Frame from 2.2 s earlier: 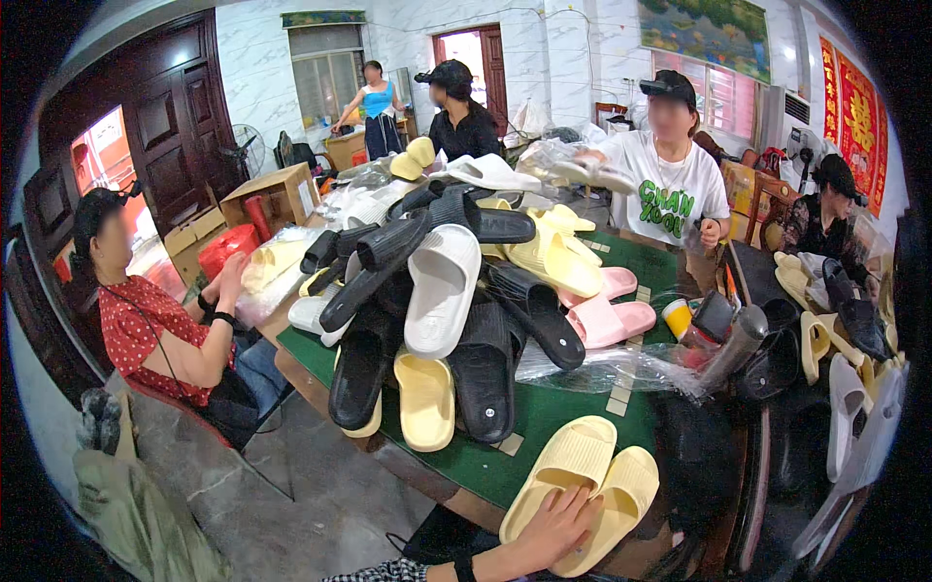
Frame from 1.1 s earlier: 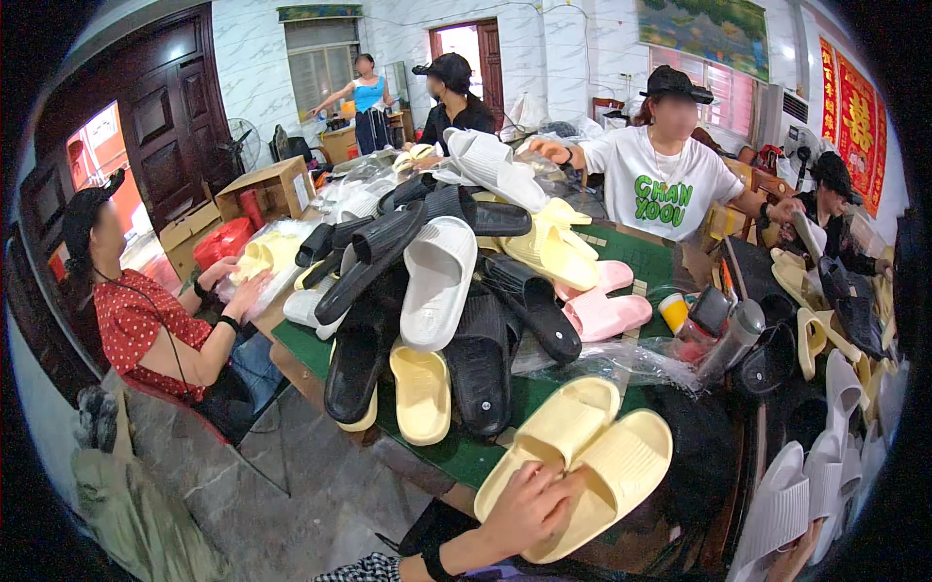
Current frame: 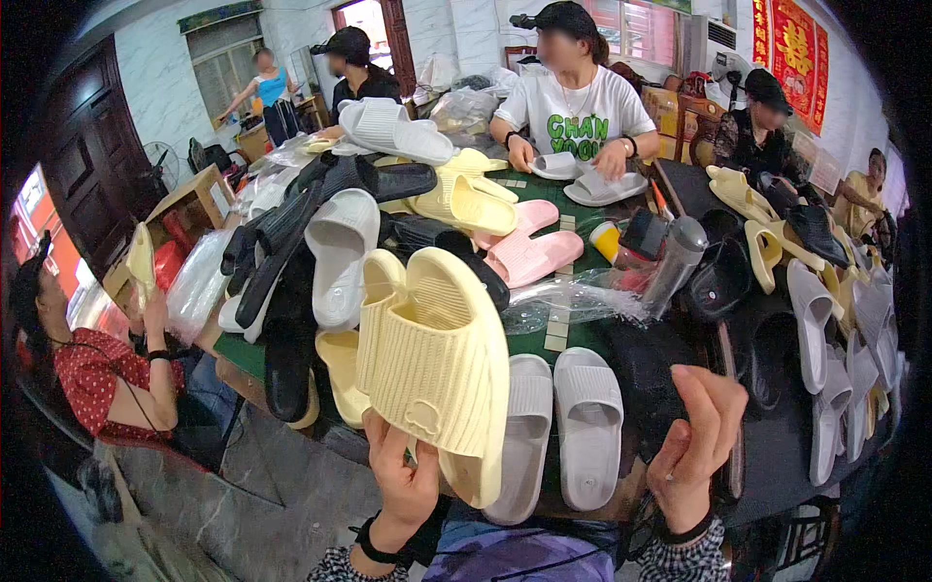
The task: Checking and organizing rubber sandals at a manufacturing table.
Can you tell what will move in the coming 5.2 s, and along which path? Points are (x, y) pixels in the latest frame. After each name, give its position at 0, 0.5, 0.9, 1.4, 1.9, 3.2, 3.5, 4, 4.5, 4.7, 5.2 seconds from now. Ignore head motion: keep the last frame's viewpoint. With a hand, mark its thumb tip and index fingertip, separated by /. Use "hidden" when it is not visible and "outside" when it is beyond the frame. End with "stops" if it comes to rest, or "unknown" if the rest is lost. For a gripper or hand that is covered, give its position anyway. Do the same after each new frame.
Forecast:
pair of yellow sandals: (434, 371) (431, 320) (321, 164) (308, 183) (308, 183) hidden hidden hidden hidden hidden hidden
thin clear plastic tag fastener: hidden hidden hidden hidden hidden (637, 315) (625, 371) (713, 403) hidden hidden hidden
left hand: (429, 436)/(424, 404) (416, 401)/(410, 371) (313, 192)/(313, 177) (378, 223)/(390, 201) (551, 437)/(564, 391) (559, 433)/(572, 406) (565, 413)/(572, 384) (529, 453)/(532, 445) (530, 518)/(527, 510) (533, 503)/(528, 484) (571, 471)/(542, 421)
right hand: (671, 406)/(671, 370) (543, 408)/(537, 387) (545, 408)/(536, 390) (545, 409)/(539, 389) (664, 243)/(605, 253) (626, 337)/(638, 317) (615, 379)/(593, 365) (703, 422)/(710, 400) (611, 461)/(610, 456) (592, 457)/(598, 441) (559, 418)/(573, 413)

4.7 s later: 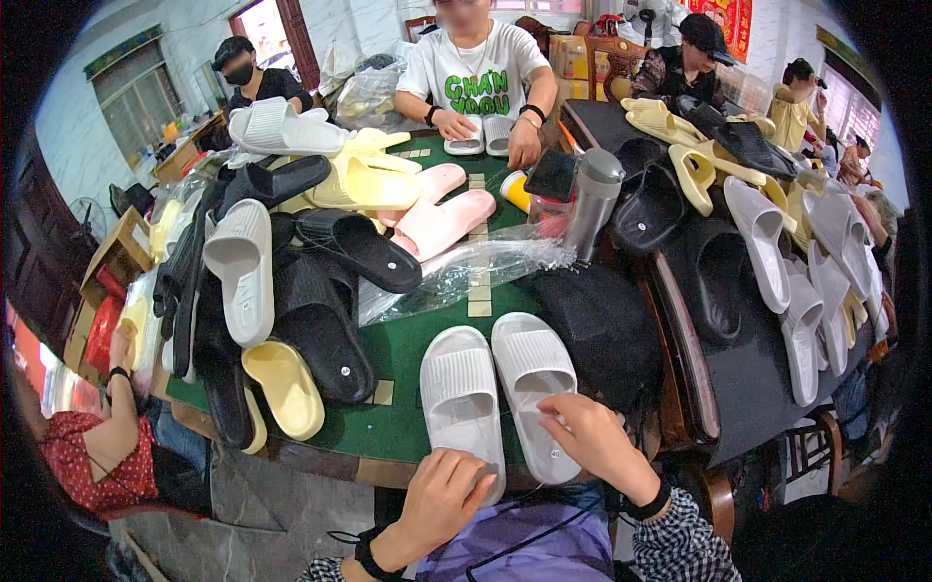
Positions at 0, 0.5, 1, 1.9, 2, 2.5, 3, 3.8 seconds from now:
pair of light grey sandals: (499, 404) (500, 405) (497, 405) (501, 422) stops
thin clear plastic tag fastener: hidden hidden hidden hidden hidden (499, 312) (485, 349) (499, 327)
left hand: (493, 482)/(480, 464) (528, 439)/(485, 393) (510, 403)/(485, 405) (518, 418)/(492, 426) (520, 418)/(493, 424) (517, 432)/(490, 420) (481, 359)/(484, 328) (482, 341)/(487, 336)
right hand: (544, 422)/(547, 404) (499, 387)/(518, 378) (493, 389)/(512, 383) (493, 330)/(485, 316) (489, 328)/(476, 316) (505, 329)/(489, 314) (498, 348)/(484, 339) (518, 319)/(513, 308)

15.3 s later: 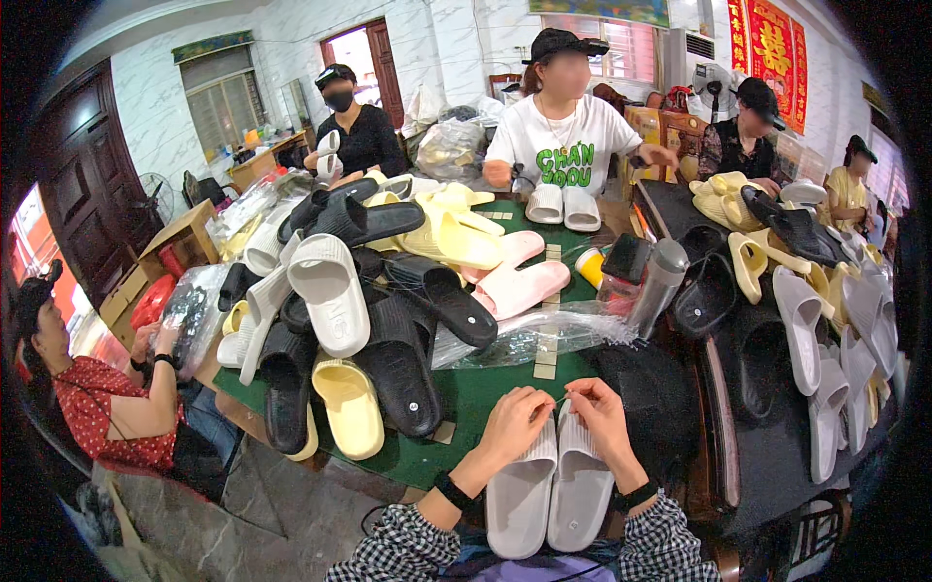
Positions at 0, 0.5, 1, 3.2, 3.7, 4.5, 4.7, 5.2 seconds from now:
left hand: (548, 407)/(548, 403) (551, 409)/(549, 406) (546, 407)/(543, 407) (557, 519)/(561, 472) (530, 522)/(538, 477) (538, 521)/(544, 478) stops

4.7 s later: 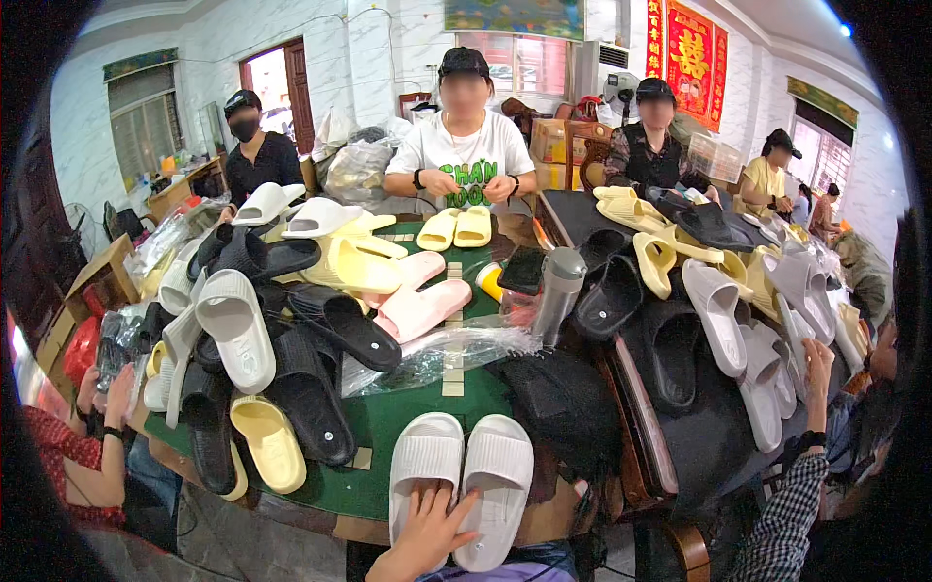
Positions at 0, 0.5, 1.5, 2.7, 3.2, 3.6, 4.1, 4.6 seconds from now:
pair of light grey sandals: (462, 487) (462, 487) (462, 487) (447, 498) (398, 480) (168, 309) (152, 373) (152, 373)
pair of light grey sandals: (804, 295) (810, 298) (796, 342) (792, 354) (644, 454) (501, 471) (448, 455) (455, 457)
left hand: (473, 536)/(469, 495) (478, 534)/(475, 492) (479, 539)/(477, 495) (460, 536)/(463, 498) (424, 513)/(421, 484) (171, 334)/(175, 318) (303, 410)/(301, 371) (426, 458)/(427, 415)
right hand: (808, 339)/(803, 342) (820, 324)/(816, 323) (829, 363)/(823, 359) (800, 348)/(805, 329) (687, 460)/(690, 437) (555, 481)/(556, 456) (452, 474)/(457, 422) (491, 440)/(488, 394)

